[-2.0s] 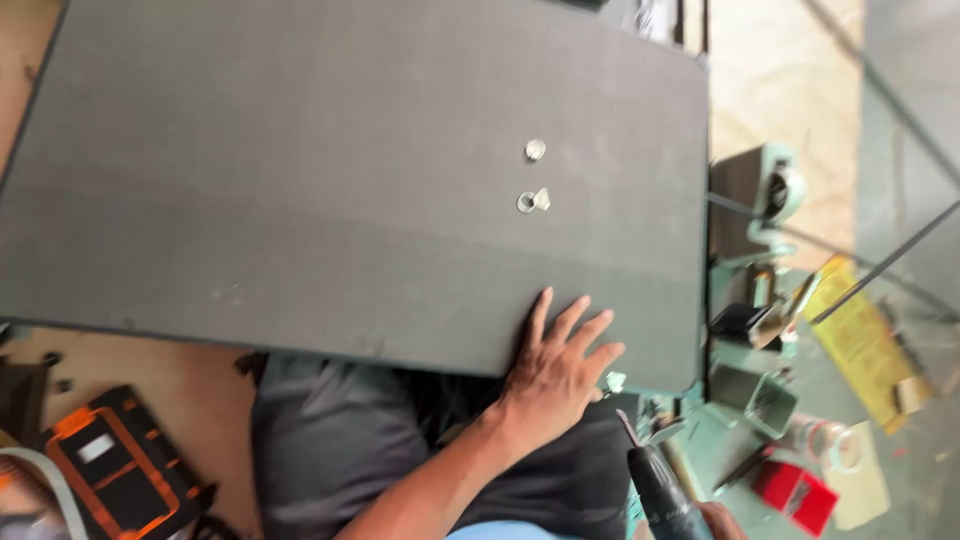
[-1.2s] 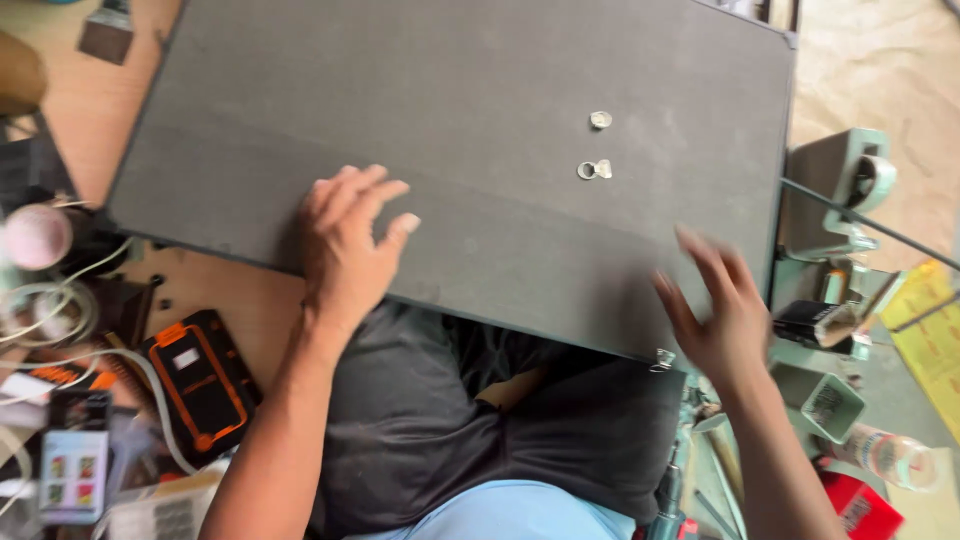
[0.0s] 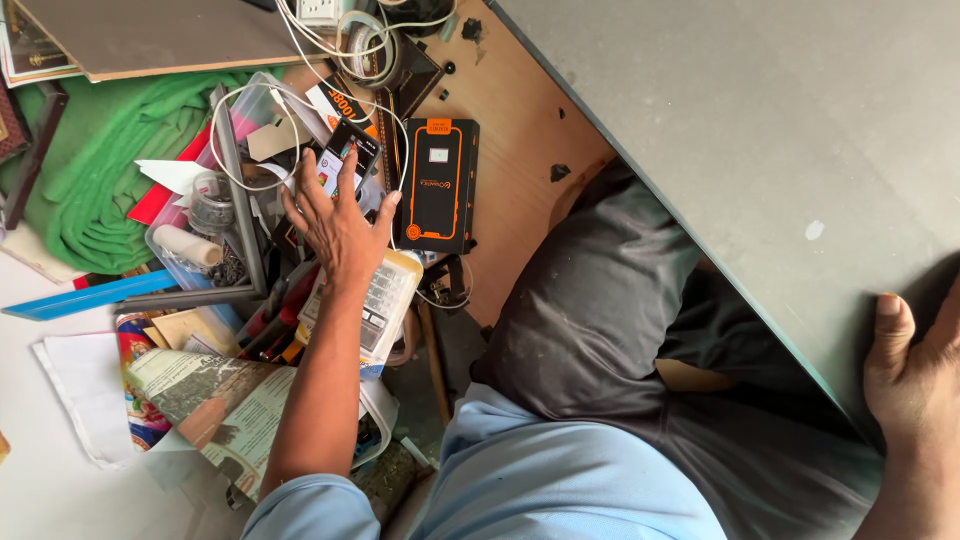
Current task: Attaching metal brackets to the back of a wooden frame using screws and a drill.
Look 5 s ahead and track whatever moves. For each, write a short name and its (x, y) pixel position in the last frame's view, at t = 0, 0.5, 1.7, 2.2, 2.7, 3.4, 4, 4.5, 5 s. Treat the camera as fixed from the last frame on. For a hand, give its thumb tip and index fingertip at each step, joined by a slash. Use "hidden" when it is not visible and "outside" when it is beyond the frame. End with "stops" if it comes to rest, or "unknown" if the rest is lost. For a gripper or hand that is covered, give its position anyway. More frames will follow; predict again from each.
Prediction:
large dark-backed picture frame: (780, 158) (795, 171) (820, 184) (856, 179) (909, 172) (893, 196) outside outside (895, 221)
left hand: (397, 199)/(350, 156) (397, 198)/(353, 159) (660, 244)/(661, 203) (747, 320)/(721, 273) (790, 285)/(789, 288) (685, 326)/(671, 298) (739, 355)/(726, 318) unknown
right hand: (872, 304)/(953, 274) (880, 313)/outside (934, 369)/outside unknown

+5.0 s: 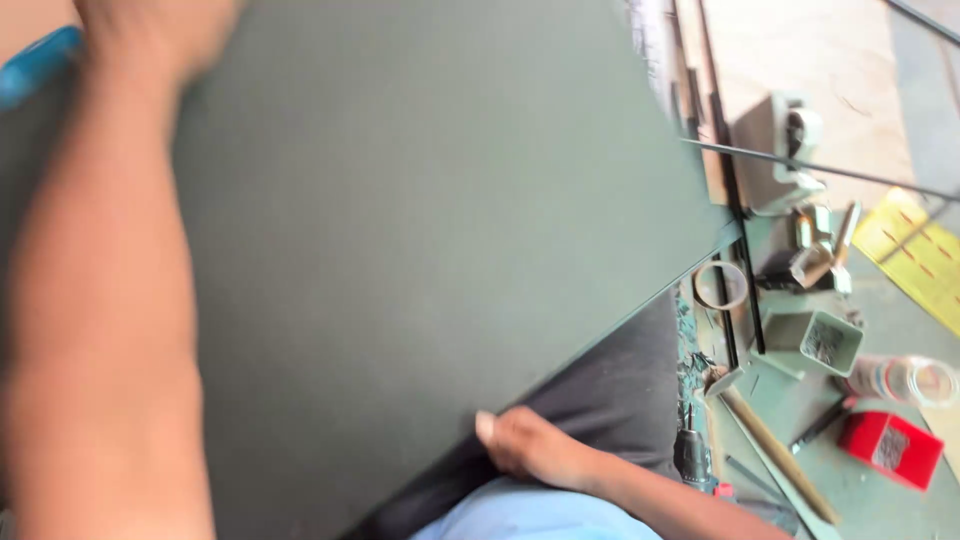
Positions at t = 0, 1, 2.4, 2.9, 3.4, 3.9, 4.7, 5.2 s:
large dark-backed picture frame: (390, 240) (430, 234) (388, 300) (374, 313) (404, 284) (425, 249) (459, 229) (434, 245)
gray-green screw container: (813, 339) (813, 339) (813, 339) (813, 339) (813, 339) (813, 339) (947, 260) (915, 265)
right hand: (499, 405)/(530, 444) (643, 228)/(656, 204) (760, 186)/(758, 179) (758, 198)/(765, 192) (690, 283)/(696, 266) (821, 284)/(827, 274) (918, 281)/outside (905, 286)/outside

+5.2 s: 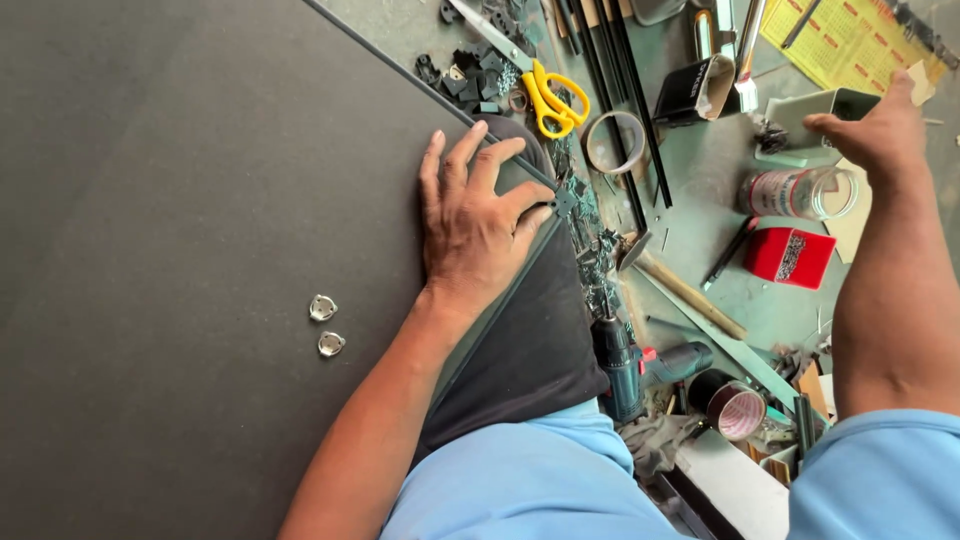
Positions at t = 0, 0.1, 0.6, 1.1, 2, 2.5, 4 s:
large dark-backed picture frame: (218, 270) (217, 270) (214, 294) (219, 316) (208, 374) (219, 384) (223, 376)
left hand: (544, 219)/(544, 203) (544, 218)/(545, 202) (542, 219)/(539, 201) (543, 217)/(535, 200) (546, 221)/(538, 204) (538, 212)/(526, 208) (536, 197)/(541, 196)
right hand: (807, 130)/(901, 75) (813, 117)/(895, 67) (747, 97)/(742, 86) (804, 241)/(805, 239) (784, 182)/(789, 179) (573, 199)/(571, 200) (659, 384)/(645, 318)

